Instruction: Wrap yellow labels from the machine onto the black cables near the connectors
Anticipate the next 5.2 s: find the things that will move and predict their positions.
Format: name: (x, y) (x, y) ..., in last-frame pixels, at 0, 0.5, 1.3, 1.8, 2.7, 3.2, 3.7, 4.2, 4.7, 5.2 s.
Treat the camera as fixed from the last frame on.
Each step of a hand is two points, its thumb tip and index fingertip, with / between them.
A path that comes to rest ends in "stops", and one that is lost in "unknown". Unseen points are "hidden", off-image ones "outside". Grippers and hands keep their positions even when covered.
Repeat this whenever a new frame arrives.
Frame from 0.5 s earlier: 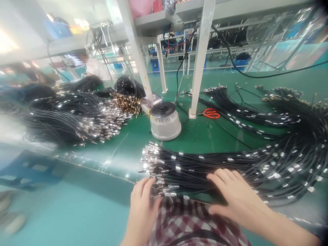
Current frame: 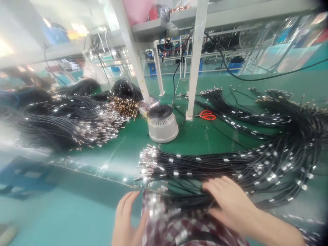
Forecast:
handful of black cables: (192, 201) (186, 139) (166, 152) (180, 161) (186, 164) (186, 161) (196, 138) (175, 161) (191, 148) hidden
left hand: (144, 208)/(139, 193) (147, 193)/(145, 186) (162, 168)/(161, 159) (140, 168)/(140, 169) (153, 157)/(162, 143) (144, 178)/(141, 166) (167, 201)/(173, 202) (173, 173)/(170, 152) (193, 181)/(177, 144) (181, 173)/(180, 152)
right hand: (211, 203)/(205, 192) (210, 155)/(210, 155) (181, 155)/(176, 148) (213, 175)/(200, 155) (205, 131)/(202, 141) (208, 164)/(207, 160) (215, 144)/(216, 144) (193, 168)/(197, 166) (206, 143)/(209, 161) unknown

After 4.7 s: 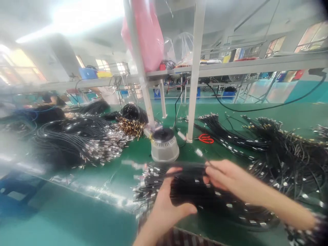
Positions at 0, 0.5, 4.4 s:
handful of black cables: (190, 169) (215, 56) (135, 227)
left hand: (193, 203)/(178, 166) (182, 198)/(180, 174) (152, 212)/(155, 209)
right hand: (202, 165)/(206, 183) (230, 29)/(226, 76) (162, 208)/(161, 204)

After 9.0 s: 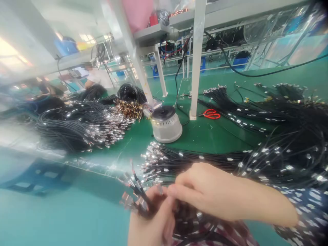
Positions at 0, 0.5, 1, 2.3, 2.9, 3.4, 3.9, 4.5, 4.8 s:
handful of black cables: (143, 204) (140, 204) (145, 212) (146, 218) (143, 213) (145, 209) (145, 206) stops
yellow label: (174, 190) (167, 193) (173, 197) (174, 201) (172, 200) (171, 201) (168, 199) (170, 197) (169, 196)
yellow label: (186, 179) (189, 169) (185, 169) (184, 168) (184, 171) (186, 169) (188, 169) (188, 167) (180, 166)
left hand: (172, 194)/(171, 199) (167, 193)/(167, 198) (170, 202)/(169, 195) (174, 208)/(170, 195) (169, 200)/(170, 202) (173, 202)/(168, 198) (171, 201)/(168, 207) (175, 201)/(169, 204) (173, 201)/(172, 209)
right hand: (169, 188)/(193, 206) (171, 192)/(176, 182) (173, 203)/(178, 185) (173, 201)/(179, 187) (175, 203)/(179, 190) (175, 199)/(179, 186) (171, 196)/(184, 189) (172, 193)/(186, 185) (166, 196)/(179, 179)

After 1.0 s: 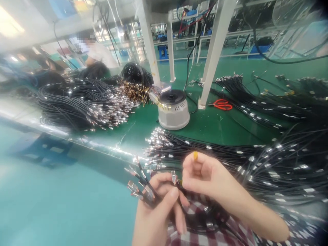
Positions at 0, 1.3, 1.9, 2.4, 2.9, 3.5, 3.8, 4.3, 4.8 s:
handful of black cables: (150, 193) (151, 199) (148, 194) (150, 191) (150, 188) (153, 186) (152, 187) (152, 184) (147, 192)
yellow label: (181, 182) (181, 186) (179, 185) (177, 185) (175, 184) (177, 181) (175, 180) (172, 179) (171, 165)
yellow label: (195, 156) (194, 155) (193, 158) (195, 156) (199, 157) (199, 154) (190, 153) (191, 151) (191, 161)
left hand: (176, 186)/(175, 179) (180, 192)/(176, 180) (175, 185)/(176, 186) (180, 187)/(174, 183) (178, 186)/(174, 191) (181, 186)/(174, 188) (179, 186)/(177, 193) (176, 181)/(174, 190) (170, 182)/(174, 192)
right hand: (180, 188)/(186, 171) (181, 186)/(187, 173) (181, 188)/(188, 176) (182, 184)/(187, 172) (179, 181)/(193, 175) (179, 178)/(195, 172) (174, 181)/(187, 165) (177, 165)/(185, 163) (179, 181)/(187, 180)

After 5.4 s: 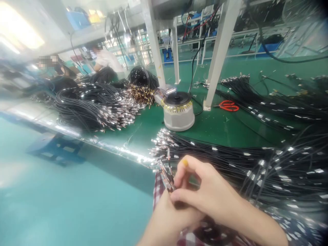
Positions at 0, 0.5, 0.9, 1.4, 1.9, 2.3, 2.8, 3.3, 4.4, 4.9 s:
handful of black cables: (169, 184) (162, 186) (166, 186) (169, 184) (167, 181) (166, 180) (164, 185) (167, 187) (176, 180) (170, 184)
yellow label: (185, 163) (200, 154) (207, 179) (202, 180) (197, 181) (193, 181) (202, 168) (193, 182) hidden hidden
left hand: (201, 216)/(199, 197) (192, 188)/(190, 192) (193, 183)/(191, 188) (202, 187)/(200, 184) (197, 181)/(190, 185) (193, 179)/(190, 182) (188, 179)/(191, 175) (197, 187)/(194, 193) (198, 185)/(198, 182) unknown
right hand: (173, 197)/(180, 187) (189, 173)/(194, 168) (213, 159)/(214, 207) (199, 181)/(210, 212) (195, 167)/(192, 181) (196, 183)/(198, 169) (204, 169)/(211, 164) (197, 181)/(200, 170) unknown

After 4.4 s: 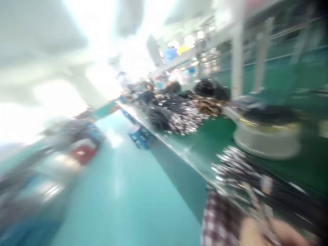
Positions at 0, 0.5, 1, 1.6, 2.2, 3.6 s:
handful of black cables: (264, 219) (253, 217) (242, 215) (243, 215) (248, 219) (249, 215)
yellow label: hidden hidden (300, 245) (294, 234) (299, 240) (326, 238)

